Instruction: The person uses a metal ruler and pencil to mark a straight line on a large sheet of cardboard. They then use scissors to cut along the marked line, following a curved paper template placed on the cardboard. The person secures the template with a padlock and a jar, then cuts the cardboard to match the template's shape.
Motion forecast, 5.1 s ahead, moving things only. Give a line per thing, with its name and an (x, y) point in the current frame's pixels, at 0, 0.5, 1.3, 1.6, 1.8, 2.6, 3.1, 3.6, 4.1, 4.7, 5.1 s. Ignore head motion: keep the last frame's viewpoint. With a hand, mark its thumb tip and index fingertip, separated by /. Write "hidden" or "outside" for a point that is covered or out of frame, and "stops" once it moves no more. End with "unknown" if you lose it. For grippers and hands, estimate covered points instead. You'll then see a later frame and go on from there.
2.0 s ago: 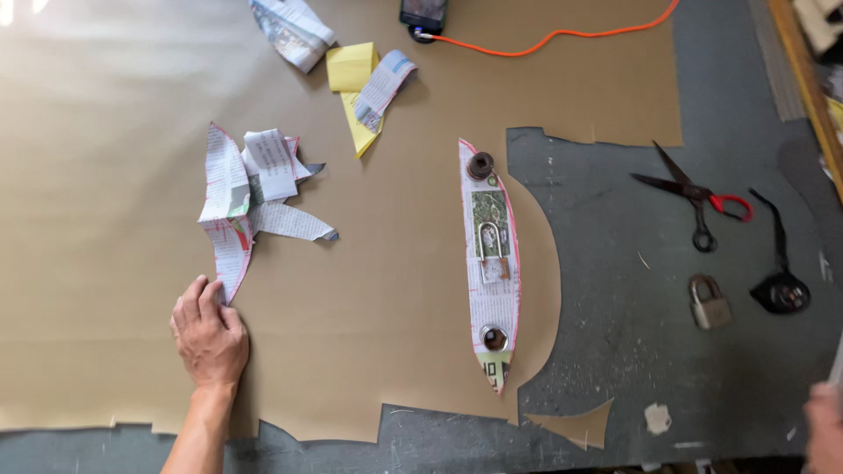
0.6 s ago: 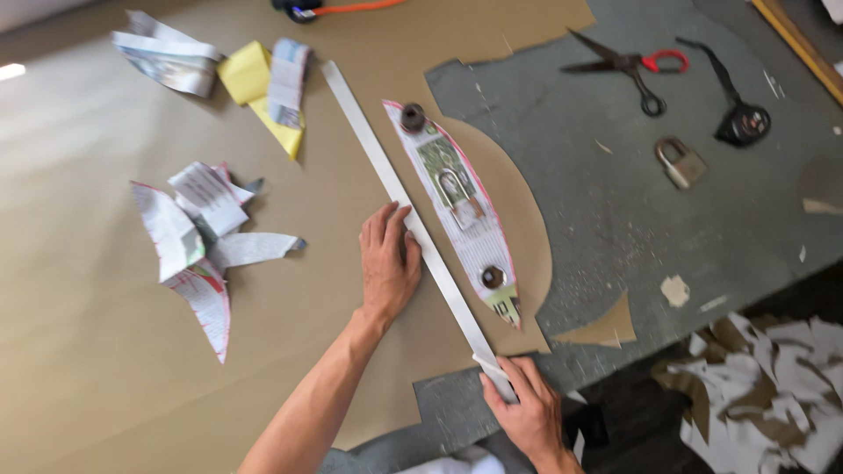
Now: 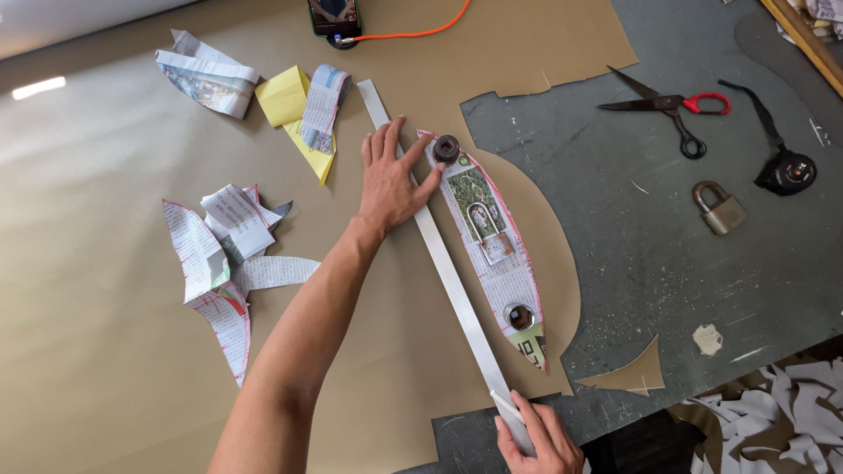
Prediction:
left hand: (438, 169)/(429, 135) (442, 160)/(417, 139) (402, 156)/(411, 132) (406, 160)/(412, 139) (409, 161)/(413, 141) (394, 151)/(404, 127) (394, 154)/(413, 130) stops
right hand: (503, 422)/(518, 391) (503, 417)/(515, 390) (514, 427)/(527, 403) (512, 430)/(524, 405) (514, 430)/(528, 406) (505, 429)/(517, 405) (503, 423)/(515, 401) stops

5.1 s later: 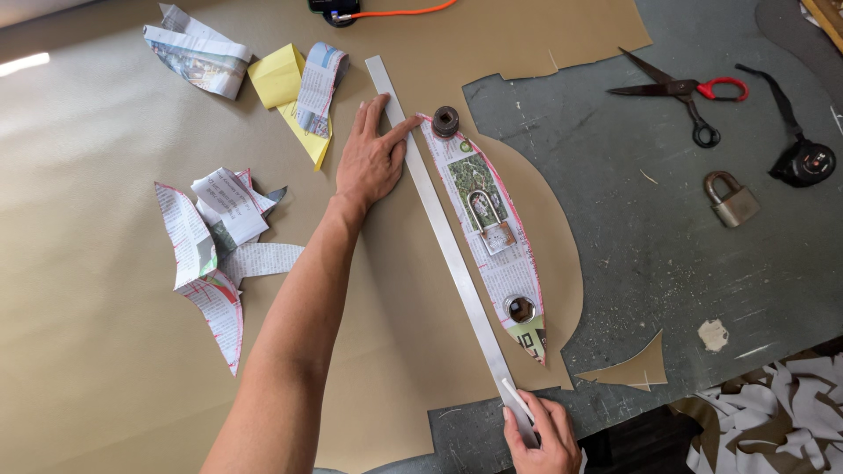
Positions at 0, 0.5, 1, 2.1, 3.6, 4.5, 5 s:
white marking pencil: (520, 402) (520, 399) (519, 401) (519, 405) (525, 405) (539, 419) (529, 351)
left hand: (401, 141)/(419, 119) (400, 142)/(418, 119) (399, 144)/(418, 120) (398, 146)/(415, 122) (402, 147)/(415, 127) (403, 144)/(414, 124) (408, 147)/(396, 117)
right hand: (508, 414)/(522, 391) (507, 413)/(521, 390) (506, 415)/(520, 393) (505, 417)/(520, 395) (513, 414)/(527, 390) (526, 418)/(539, 392) (526, 360)/(524, 336)

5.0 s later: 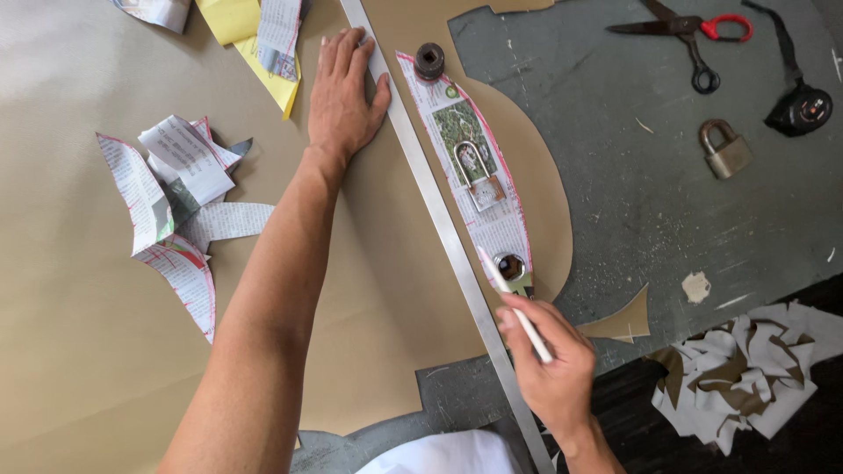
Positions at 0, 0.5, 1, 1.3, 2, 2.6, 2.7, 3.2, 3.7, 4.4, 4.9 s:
long metal ruler: (443, 224) (440, 220) (429, 221) (432, 216) (446, 245) (550, 162) (595, 153) (617, 100) (609, 48) (619, 58) (613, 73)
white marking pencil: (516, 309) (450, 199) (368, 41) (368, 28) (603, 458) (673, 408) (690, 394) (696, 292) (685, 205) (687, 217) (671, 166)
left hand: (384, 80)/(371, 41) (380, 77)/(364, 36) (377, 82)/(362, 41) (378, 81)/(365, 39) (378, 63)/(363, 21) (397, 316)/(391, 287) (440, 333)/(435, 302) (505, 308)/(478, 252) (492, 295)/(487, 243) (499, 297)/(487, 233) (488, 302)/(485, 239)
right hand: (512, 318)/(511, 294) (462, 213)/(457, 189) (385, 53)/(382, 40) (378, 34)/(378, 38) (567, 456)/(564, 437) (625, 401)/(624, 407) (628, 381)/(638, 378) (613, 290)/(631, 272) (589, 236)/(613, 203) (592, 228)/(627, 200) (599, 197)/(614, 168)

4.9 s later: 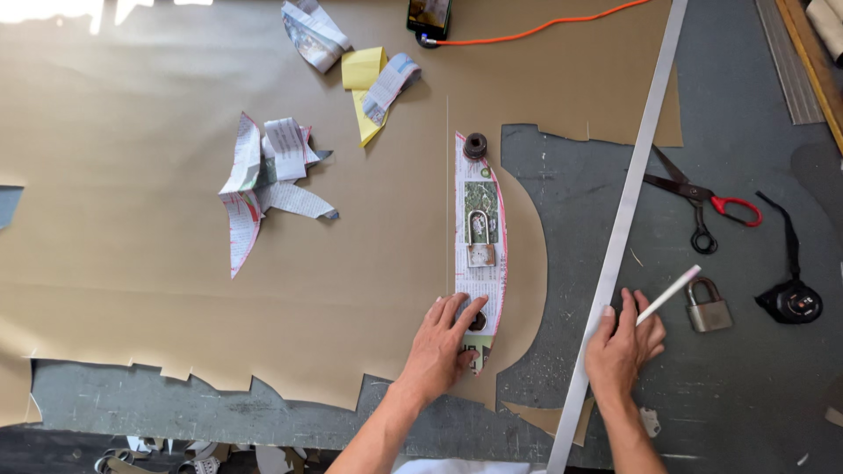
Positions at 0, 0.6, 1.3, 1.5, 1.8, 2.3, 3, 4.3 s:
white marking pencil: (663, 299) (633, 307) stops
scissors with red and black handles: (693, 192) (693, 192) (693, 192) (696, 191) (704, 216) (710, 261) (525, 414) (533, 452)
left hand: (470, 358)/(482, 297) (469, 366)/(477, 294) (471, 363)/(481, 295) (474, 364)/(483, 296) (476, 362)/(483, 303) (481, 367)/(484, 308) (482, 375)/(494, 311) (475, 212)/(455, 175)
right hand: (603, 314)/(623, 293) (696, 281)/(711, 262) (740, 248)/(751, 226) (728, 236)/(737, 215) (733, 265)/(744, 227) (744, 318)/(754, 264) (499, 463)/(508, 419) outside/(510, 473)

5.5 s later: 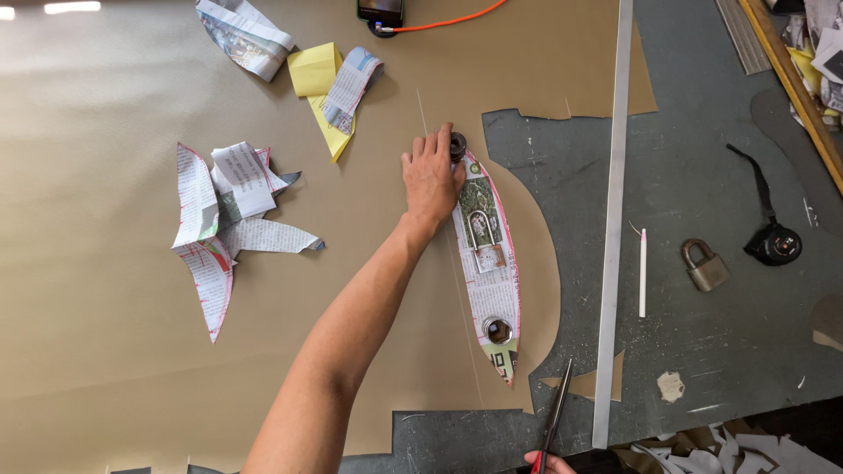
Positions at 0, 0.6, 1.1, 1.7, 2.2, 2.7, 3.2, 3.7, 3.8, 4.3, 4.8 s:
scissors with red and black handles: (552, 424) (556, 424) (549, 466) outside (511, 468) (509, 465) (511, 465) (513, 455) (515, 456) (520, 439) (524, 419)
left hand: (460, 166)/(449, 124) (462, 167)/(448, 126) (511, 360)/(501, 325) (514, 375)/(528, 317) (511, 384)/(519, 320) (508, 386)/(516, 321) stops
right hand: (522, 460)/(515, 440) (528, 462)/(523, 441) outside outside outside outside outside outside outside outside (493, 468)/(505, 461)

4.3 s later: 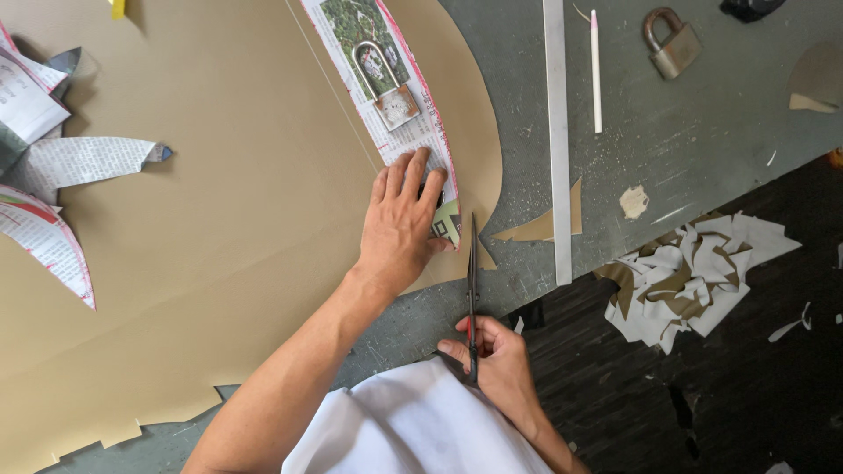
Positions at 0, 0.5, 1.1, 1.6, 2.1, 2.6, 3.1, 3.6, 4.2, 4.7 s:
scissors with red and black handles: (473, 294) (474, 274) (480, 257) (475, 233) (474, 216) (477, 217) (478, 205) (474, 184) (467, 161) (468, 161)
left hand: (447, 253)/(438, 174) (447, 252)/(439, 174) (447, 248)/(442, 170) (449, 246)/(442, 168) (448, 246)/(439, 170) (447, 248)/(439, 174) (444, 249)/(439, 173) (444, 247)/(438, 174) (448, 249)/(438, 174) (329, 55)/(289, 8)
right hand: (442, 347)/(454, 333) (447, 330)/(459, 318) (456, 313)/(468, 301) (454, 289)/(466, 278) (458, 272)/(467, 263) (463, 274)/(472, 271) (463, 260)/(470, 254) (460, 238)/(469, 230) (458, 218)/(468, 210) (459, 221)/(468, 211)

